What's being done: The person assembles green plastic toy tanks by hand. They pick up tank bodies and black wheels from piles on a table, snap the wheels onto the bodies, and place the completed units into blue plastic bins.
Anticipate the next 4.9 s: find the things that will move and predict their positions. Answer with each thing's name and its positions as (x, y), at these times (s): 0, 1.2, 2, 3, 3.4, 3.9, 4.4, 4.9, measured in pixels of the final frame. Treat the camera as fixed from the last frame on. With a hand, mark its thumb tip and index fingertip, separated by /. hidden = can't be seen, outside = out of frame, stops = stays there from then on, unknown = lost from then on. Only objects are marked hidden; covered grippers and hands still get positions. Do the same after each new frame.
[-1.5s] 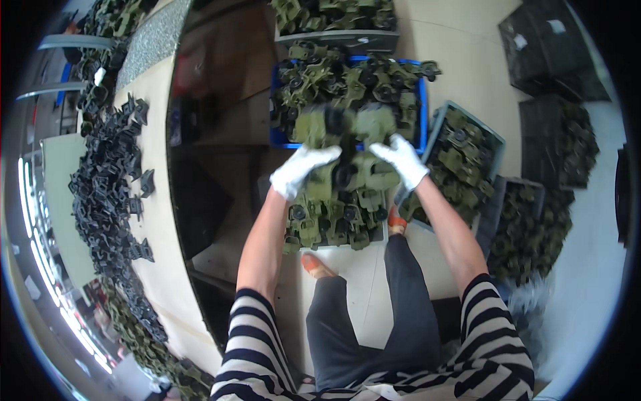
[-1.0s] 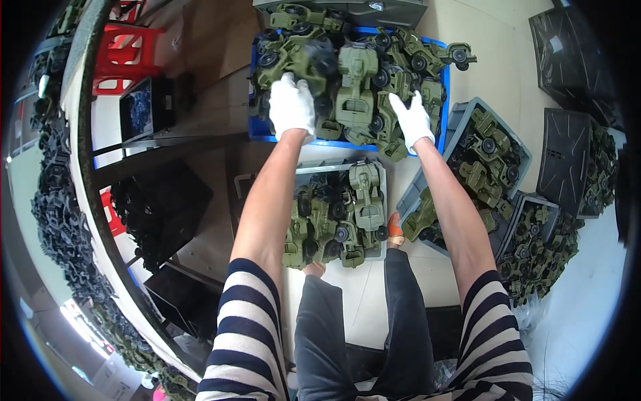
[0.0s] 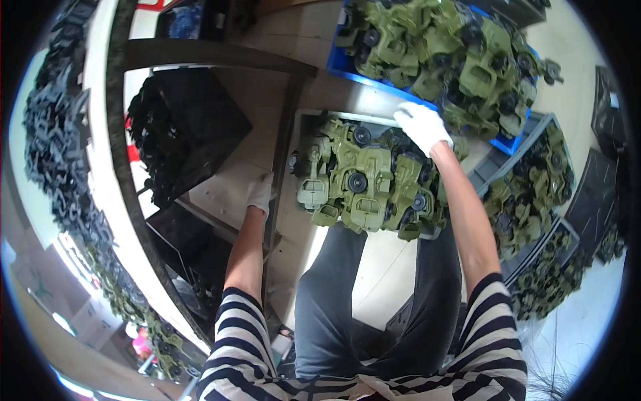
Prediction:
green toy vehicle: (243, 15) (243, 15) (242, 9) (267, 127) (361, 152) hidden hidden hidden
bunch of green toy vehicles: hidden hidden hidden hidden hidden hidden (171, 370) (173, 357)
left hand: (272, 172)/(272, 174) (235, 85)/(244, 90) (248, 23)/(228, 16) (255, 141)/(236, 130) (330, 188)/(309, 154) (345, 333)/(332, 310) (233, 386)/(225, 381) (166, 352)/(166, 340)
right hand: (407, 116)/(409, 109) (493, 202)/(495, 194) (367, 101)/(361, 85) (388, 84)/(376, 72) (481, 131)/(472, 116) (414, 252)/(411, 255) (228, 368)/(231, 349) (172, 338)/(188, 323)

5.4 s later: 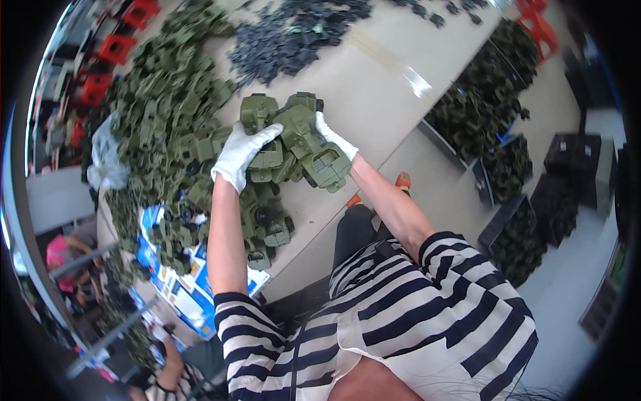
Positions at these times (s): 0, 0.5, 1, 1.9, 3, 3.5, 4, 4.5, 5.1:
bunch of green toy vehicles: (292, 142) (396, 113) (507, 115) (498, 93) (501, 93) (503, 95) (504, 106) hidden hidden
green toy vehicle: hidden hidden hidden hidden hidden hidden hidden (487, 145) (457, 159)
left hand: (276, 128)/(256, 123) (367, 90)/(344, 75) (511, 103)/(497, 88) (490, 96)/(478, 84) (491, 99)/(485, 92) (496, 99)/(487, 91) (496, 112)/(488, 103) (492, 153)/(480, 134) (453, 164)/(441, 164)
right hand: (318, 114)/(292, 125) (405, 96)/(373, 93) (495, 125)/(488, 114) (488, 103)/(494, 111) (490, 128)/(494, 128) (494, 130)/(495, 133) (486, 138)/(485, 146) (489, 145)/(481, 146) (458, 161)/(460, 159)

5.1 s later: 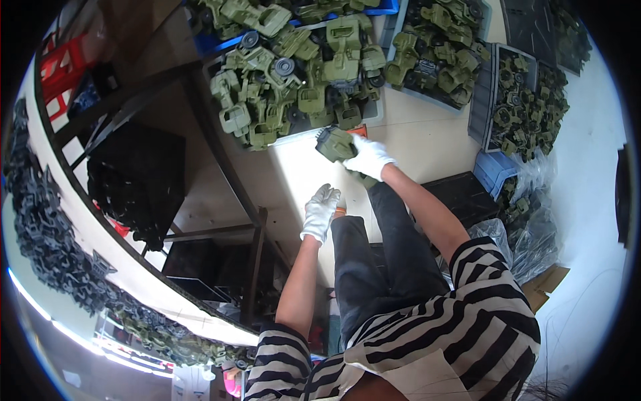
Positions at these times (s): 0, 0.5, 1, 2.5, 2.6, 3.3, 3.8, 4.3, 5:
green toy vehicle: (343, 152) (308, 143) (294, 134) hidden hidden hidden hidden hidden hidden
bunch of green toy vehicles: hidden hidden hidden (253, 346) (251, 343) (244, 335) (244, 345) (241, 332) (262, 322)
left hand: (338, 192)/(329, 187) (312, 172)/(293, 165) (293, 146)/(277, 149) (252, 358)/(247, 361) (249, 357)/(246, 358) (241, 349)/(249, 349) (251, 359)/(247, 357) (245, 351)/(241, 342) (261, 347)/(260, 331)
right hand: (345, 161)/(350, 138) (302, 119)/(300, 130) (310, 133)/(315, 137) (260, 351)/(264, 336) (258, 349)/(264, 333) (243, 348)/(225, 322) (238, 341)/(228, 326) (233, 344)/(225, 319) (274, 348)/(273, 308)

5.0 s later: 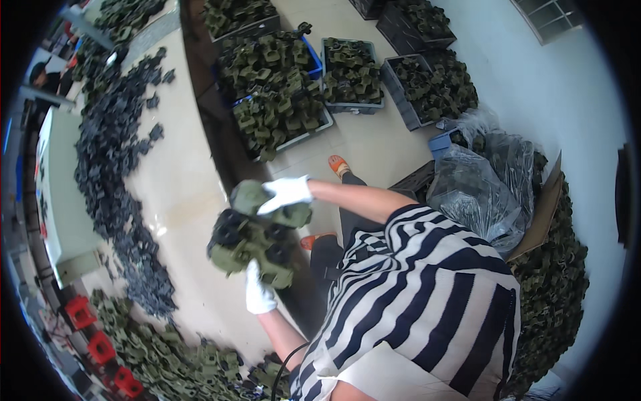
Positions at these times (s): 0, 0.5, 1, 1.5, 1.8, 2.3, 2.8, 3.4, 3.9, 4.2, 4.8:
bunch of green toy vehicles: (256, 236) (354, 99) (352, 85) stops
bunch of green toy vehicles: (273, 393) (273, 393) (273, 393) (273, 393) (273, 393) (273, 393) (273, 372) (264, 262) (274, 81) (264, 47) (257, 33)
left hand: (251, 262)/(253, 252) (353, 97)/(354, 99) (339, 74)/(327, 77) (343, 103)/(337, 105) (335, 179)/(333, 185) (269, 397)/(276, 399) (280, 366)/(274, 361) (280, 269)/(258, 262) (281, 98)/(269, 99) (269, 55)/(257, 56) (258, 41)/(244, 55)
right hand: (262, 217)/(265, 197) (360, 78)/(363, 74) (368, 79)/(380, 78) (379, 98)/(385, 101) (332, 141)/(334, 147) (288, 348)/(295, 336) (259, 337)/(260, 328) (269, 221)/(262, 215) (297, 80)/(293, 87) (286, 47)/(285, 55) (273, 29)/(278, 43)

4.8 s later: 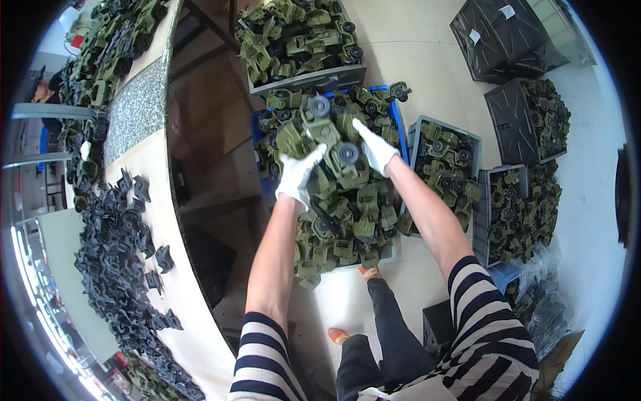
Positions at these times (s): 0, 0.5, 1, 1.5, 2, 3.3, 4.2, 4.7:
left hand: (324, 150)/(298, 150) (321, 206)/(316, 201) (334, 339)/(331, 334) outside outside outside outside outside
right hand: (355, 121)/(356, 132) (339, 120)/(345, 121) (337, 206)/(338, 211) (285, 395)/(289, 388) outside outside outside outside

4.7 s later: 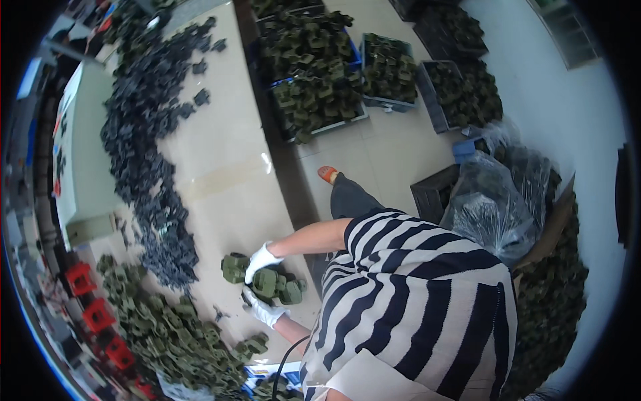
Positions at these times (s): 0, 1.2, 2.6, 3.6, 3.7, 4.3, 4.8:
green toy vehicle: (255, 276) (388, 107) (381, 111) hidden hidden hidden hidden
green toy vehicle: (275, 294) (365, 122) (409, 47) hidden hidden hidden hidden
handful of black plastic parts: hidden hidden hidden hidden hidden (175, 229) (183, 252)
left hand: (245, 293)/(245, 291) (357, 132)/(345, 127) (398, 49)/(396, 41) (392, 125)/(382, 123) (378, 136)/(367, 135) (318, 243)/(311, 244) (269, 247)/(265, 250)
right hand: (247, 284)/(252, 286) (387, 105)/(384, 110) (396, 120)/(390, 125) (403, 134)/(404, 138) (399, 127)/(400, 130) (277, 169)/(277, 166) (188, 265)/(173, 268)

